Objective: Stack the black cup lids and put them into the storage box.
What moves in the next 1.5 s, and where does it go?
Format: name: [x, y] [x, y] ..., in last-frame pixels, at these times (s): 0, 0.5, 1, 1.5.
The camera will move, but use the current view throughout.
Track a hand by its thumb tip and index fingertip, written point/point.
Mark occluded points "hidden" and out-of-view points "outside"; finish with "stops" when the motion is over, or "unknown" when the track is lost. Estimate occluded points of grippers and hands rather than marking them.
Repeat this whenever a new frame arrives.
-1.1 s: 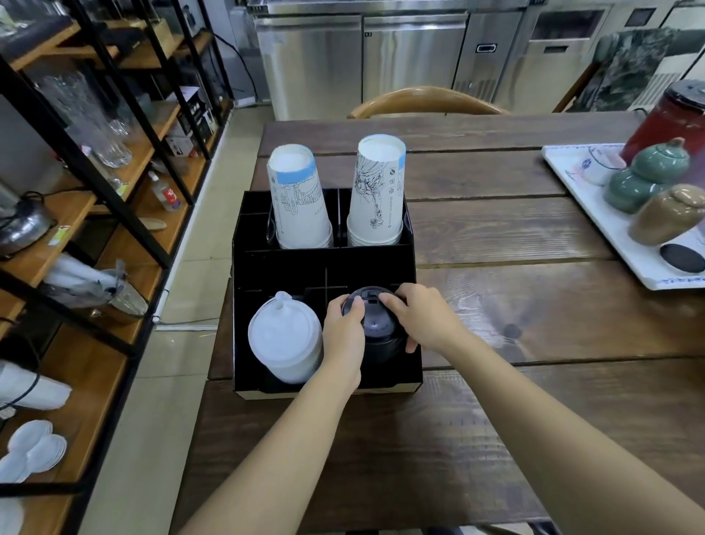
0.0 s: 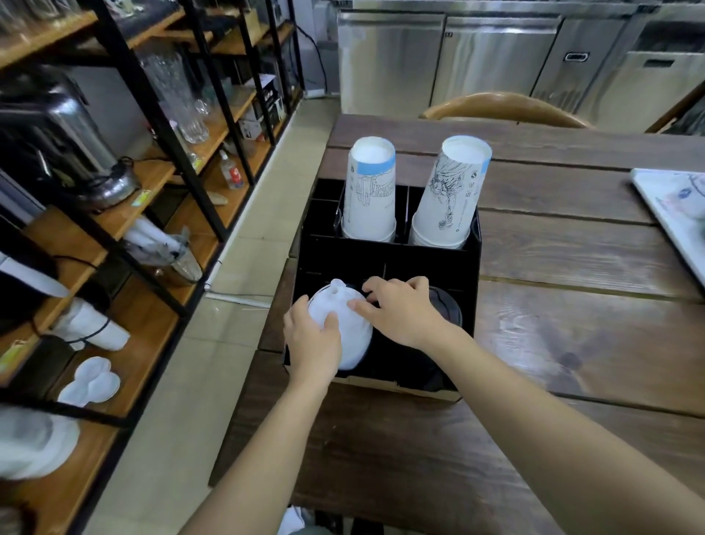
left hand: [329, 308]/[304, 291] [328, 298]/[321, 298] [335, 302]/[325, 292] [322, 302]/[317, 293]
right hand: [351, 293]/[363, 289] [356, 289]/[368, 305] [363, 288]/[369, 304] [354, 295]/[359, 303]

